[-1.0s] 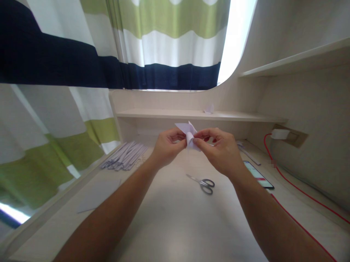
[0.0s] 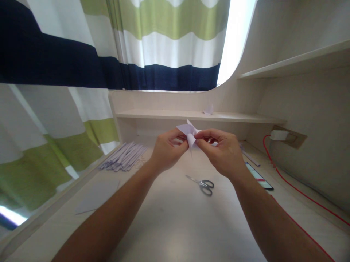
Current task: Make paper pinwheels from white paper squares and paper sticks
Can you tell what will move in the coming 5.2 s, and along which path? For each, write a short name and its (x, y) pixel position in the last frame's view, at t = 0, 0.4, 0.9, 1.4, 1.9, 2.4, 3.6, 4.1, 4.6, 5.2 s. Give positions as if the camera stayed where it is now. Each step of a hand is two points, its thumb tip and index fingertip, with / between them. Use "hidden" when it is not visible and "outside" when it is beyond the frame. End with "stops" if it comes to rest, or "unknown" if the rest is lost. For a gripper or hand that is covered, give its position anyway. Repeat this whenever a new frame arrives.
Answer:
white paper pinwheel on a paper stick: (190, 136) (191, 136) (191, 136) (191, 136) (191, 137) (191, 137) (193, 138) (193, 143) (191, 146) (190, 147)
right hand: (198, 140)/(194, 138) (199, 139)/(195, 138) (198, 142)/(195, 142) (197, 141)/(195, 140) (198, 142)/(193, 140) (198, 142)/(195, 140) (195, 142)/(202, 127) (205, 141)/(202, 139) (196, 149)/(195, 150) (193, 146)/(194, 147)

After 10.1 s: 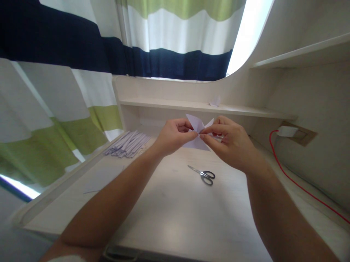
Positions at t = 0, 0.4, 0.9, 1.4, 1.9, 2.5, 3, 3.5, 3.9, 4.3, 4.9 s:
left hand: (200, 135)/(199, 131) (200, 136)/(199, 131) (200, 135)/(200, 130) (200, 133)/(197, 131) (200, 130)/(197, 130) (202, 131)/(200, 129) (204, 131)/(201, 128) (204, 131)/(202, 129) (205, 130)/(202, 128) (206, 131)/(204, 128) (207, 132)/(205, 128)
right hand: (203, 135)/(200, 137) (204, 134)/(200, 137) (204, 134)/(201, 136) (204, 133)/(202, 137) (205, 130)/(204, 134) (205, 129)/(204, 134) (204, 129)/(204, 133) (204, 130)/(203, 135) (203, 130)/(203, 134) (205, 130)/(203, 135) (206, 128)/(206, 133)

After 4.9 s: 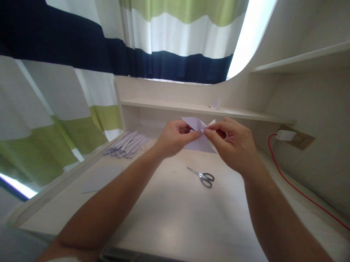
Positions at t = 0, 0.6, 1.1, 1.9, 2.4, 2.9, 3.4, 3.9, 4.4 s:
white paper pinwheel on a paper stick: (202, 135) (202, 135) (202, 137) (202, 136) (201, 135) (203, 129) (212, 120) (211, 120) (209, 121)
left hand: (208, 135)/(205, 130) (208, 135)/(205, 131) (209, 136)/(206, 133) (206, 138)/(204, 131) (203, 137)/(205, 131) (196, 124)/(196, 123) (196, 125)/(191, 126) (193, 124)/(195, 117) (194, 125)/(192, 125)
right hand: (207, 130)/(206, 135) (207, 131)/(205, 136) (207, 132)/(205, 137) (205, 134)/(206, 122) (202, 134)/(205, 122) (207, 128)/(211, 114) (216, 117)/(219, 112) (213, 117)/(216, 117) (210, 119)/(213, 119)

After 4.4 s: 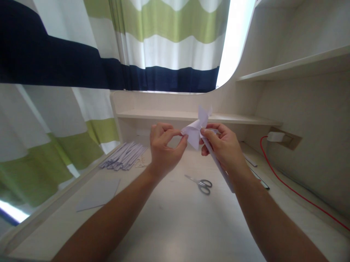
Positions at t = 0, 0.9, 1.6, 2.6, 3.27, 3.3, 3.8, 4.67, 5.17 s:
white paper pinwheel on a paper stick: (199, 130) (194, 133) (193, 133) (193, 134) (193, 133) (193, 133) (192, 133) (186, 140) (187, 145)
left hand: (185, 134)/(184, 135) (188, 140)/(191, 141) (187, 140)/(190, 142) (187, 140)/(190, 142) (188, 140)/(190, 141) (188, 140)/(190, 141) (189, 143)/(192, 141) (190, 143)/(189, 140) (187, 144)/(187, 144)
right hand: (200, 128)/(203, 127) (193, 136)/(195, 134) (192, 137)/(194, 137) (192, 137)/(195, 137) (195, 135)/(194, 138) (196, 135)/(194, 137) (194, 134)/(194, 138) (188, 140)/(190, 143) (187, 143)/(189, 143)

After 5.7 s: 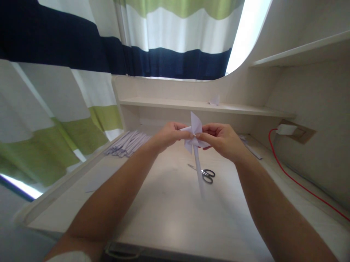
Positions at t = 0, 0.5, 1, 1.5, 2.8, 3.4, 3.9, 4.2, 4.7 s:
white paper pinwheel on a paper stick: (195, 137) (196, 140) (195, 140) (191, 136) (203, 133) (231, 127) (237, 132) (222, 128) (192, 106)
right hand: (194, 134)/(193, 135) (195, 137)/(195, 140) (196, 138)/(197, 142) (197, 129)/(197, 127) (198, 165)/(195, 167) (219, 151)/(217, 150) (242, 150)/(240, 150) (231, 152)/(225, 155) (200, 141)/(194, 143)

